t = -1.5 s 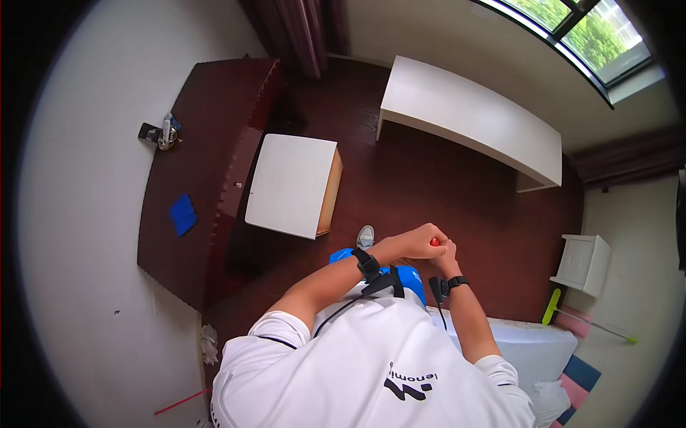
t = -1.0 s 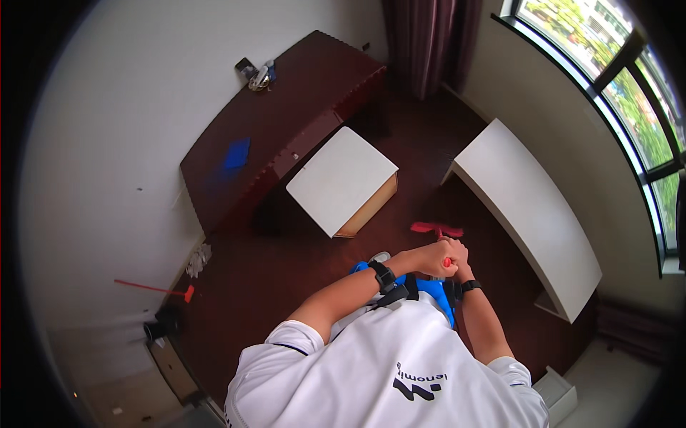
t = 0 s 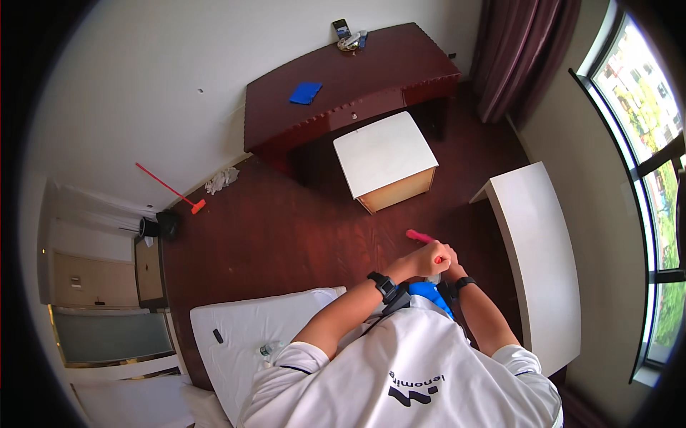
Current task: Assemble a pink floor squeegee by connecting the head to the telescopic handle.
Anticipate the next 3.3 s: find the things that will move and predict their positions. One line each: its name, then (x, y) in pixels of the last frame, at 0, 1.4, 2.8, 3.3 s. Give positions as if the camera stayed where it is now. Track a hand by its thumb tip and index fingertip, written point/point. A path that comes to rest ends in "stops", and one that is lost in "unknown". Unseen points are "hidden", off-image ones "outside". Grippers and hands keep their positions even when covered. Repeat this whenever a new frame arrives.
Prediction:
pink broom with red handle: (422, 238) (504, 281) (322, 278) (321, 288)
left hand: (452, 265)/(443, 266) (501, 311)/(491, 313) (413, 300)/(408, 303) (380, 305)/(375, 310)
right hand: (434, 255)/(436, 253) (485, 296)/(486, 291) (377, 288)/(373, 283) (364, 296)/(355, 290)

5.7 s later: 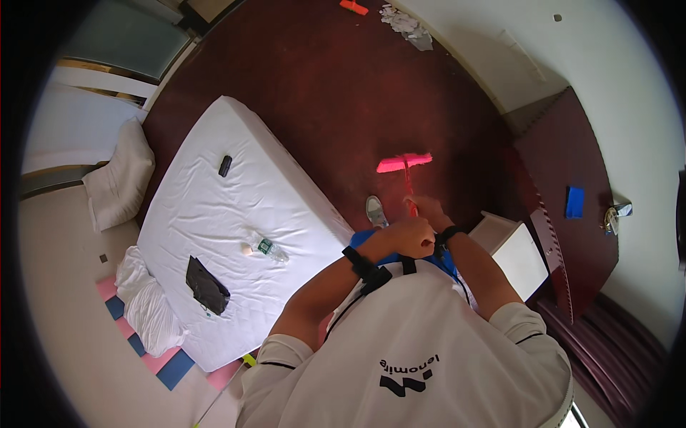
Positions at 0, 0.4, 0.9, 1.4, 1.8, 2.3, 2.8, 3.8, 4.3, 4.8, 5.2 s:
pink broom with red handle: (406, 165) (401, 133) (402, 56) (401, 41) (389, 11) (282, 31) outside outside outside (170, 12) outside
left hand: (431, 248)/(424, 248) (431, 201)/(422, 203) (440, 104)/(427, 104) (435, 58)/(424, 60) (412, 25)/(399, 27) (317, 7)/(306, 14) (288, 2)/(285, 12) outside outside outside outside/(198, 3)
right hand: (414, 211)/(410, 206) (410, 176)/(409, 170) (407, 105)/(405, 101) (402, 73)/(403, 73) (395, 49)/(396, 47) (314, 56)/(315, 53) (321, 30)/(326, 30) (315, 3)/(319, 3) outside (190, 17)/(191, 16) (234, 13)/(240, 11)

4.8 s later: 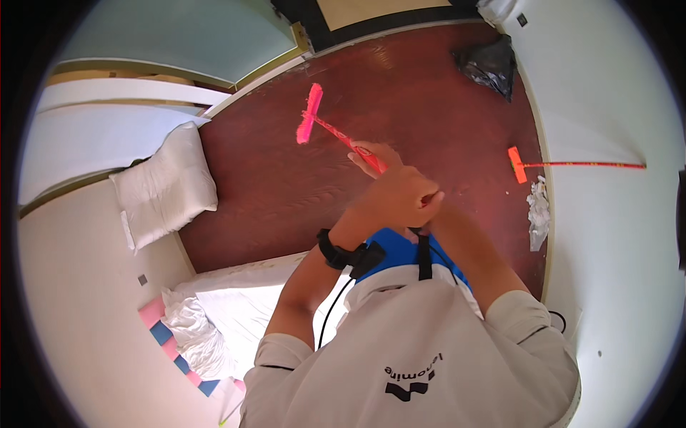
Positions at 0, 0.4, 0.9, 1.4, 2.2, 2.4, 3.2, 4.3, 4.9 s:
pink broom with red handle: (317, 120) (461, 157) (389, 125) (541, 265) (447, 376) (439, 379) (550, 354) (444, 416) (423, 426)
left hand: (439, 195)/(424, 200) (415, 172)/(401, 180) (483, 226)/(465, 223) (494, 248)/(487, 251) (490, 371)/(485, 366) (471, 376)/(467, 371) (500, 389)/(503, 386) outside/(439, 426) outside
right hand: (360, 154)/(361, 146) (428, 176)/(435, 175) (419, 175)/(417, 166) (488, 238)/(490, 239) (458, 337)/(452, 339) (451, 346)/(445, 346) (518, 339)/(520, 338) (439, 399)/(437, 397) (423, 411)/(422, 410)

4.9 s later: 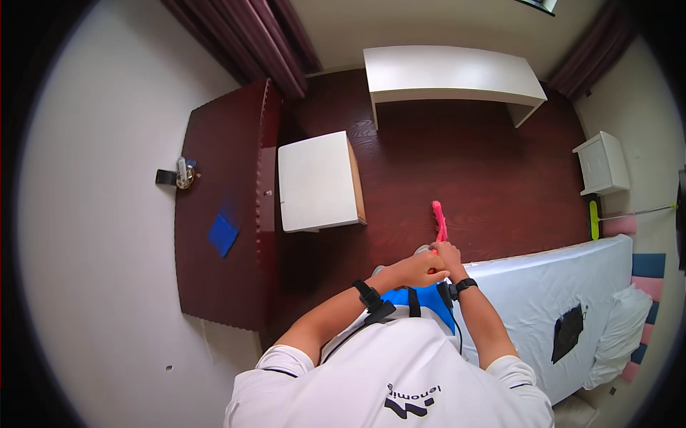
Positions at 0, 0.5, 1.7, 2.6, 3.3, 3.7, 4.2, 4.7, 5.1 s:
pink broom with red handle: (441, 225) (497, 213) (552, 180) (588, 205) (602, 136) (582, 104) (576, 111) (559, 130) (531, 132)
left hand: (448, 273)/(437, 276) (486, 214)/(476, 225) (558, 170)/(547, 169) (585, 176)/(580, 173) (612, 133)/(607, 133) (605, 114)/(601, 117) (603, 106)/(601, 111) (588, 101)/(584, 106) (569, 109)/(568, 116)
right hand: (434, 251)/(434, 247) (468, 223)/(470, 224) (532, 185)/(530, 189) (565, 194)/(564, 197) (591, 145)/(589, 149) (579, 121)/(576, 121) (580, 121)/(575, 121) (562, 122)/(558, 124) (534, 137)/(530, 138)

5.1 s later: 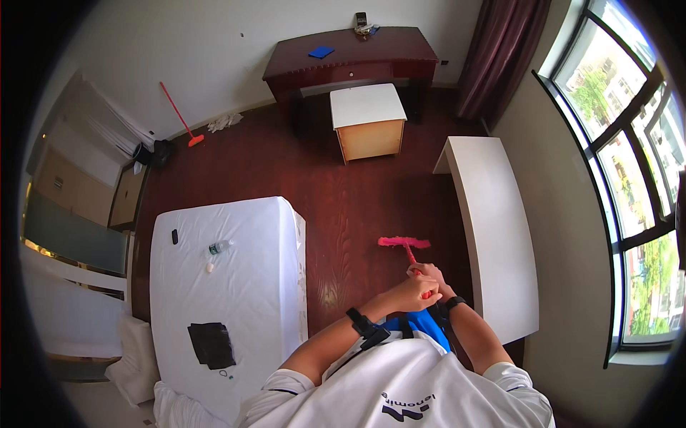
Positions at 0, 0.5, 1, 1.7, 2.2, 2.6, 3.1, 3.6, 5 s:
pink broom with red handle: (406, 244) (418, 217) (409, 206) (416, 182) (335, 167) (289, 145) (299, 134) (264, 128) (228, 104)
left hand: (443, 299)/(434, 298) (446, 237)/(437, 239) (452, 201)/(446, 205) (422, 165)/(421, 174) (353, 159)/(351, 166) (343, 145)/(337, 151) (321, 121)/(318, 131) (293, 130)/(293, 132) (233, 95)/(232, 98)
right hand: (413, 275)/(413, 272) (419, 240)/(417, 239) (424, 223)/(426, 222) (411, 206)/(412, 203) (347, 188)/(347, 187) (320, 172)/(318, 170) (314, 156)/(313, 156) (291, 151)/(287, 150) (237, 112)/(237, 113)

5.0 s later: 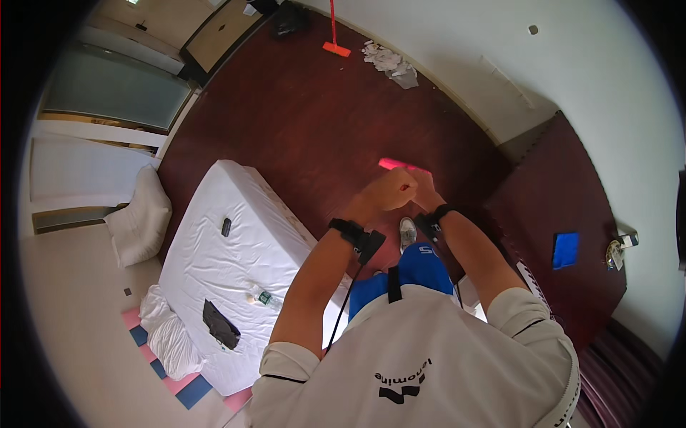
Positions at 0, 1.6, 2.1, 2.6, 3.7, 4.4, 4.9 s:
pink broom with red handle: (401, 165) (437, 366) (450, 407) (438, 403) outside outside (423, 423)
left hand: (418, 196)/(412, 197) (418, 377)/(410, 373) (435, 420)/(429, 416) (409, 414)/(405, 412) outside outside outside
right hand: (404, 182)/(405, 176) (408, 345)/(415, 343) (430, 385)/(434, 382) (415, 385)/(419, 381) (406, 423)/(410, 422) (407, 420)/(406, 419) (401, 414)/(403, 410)

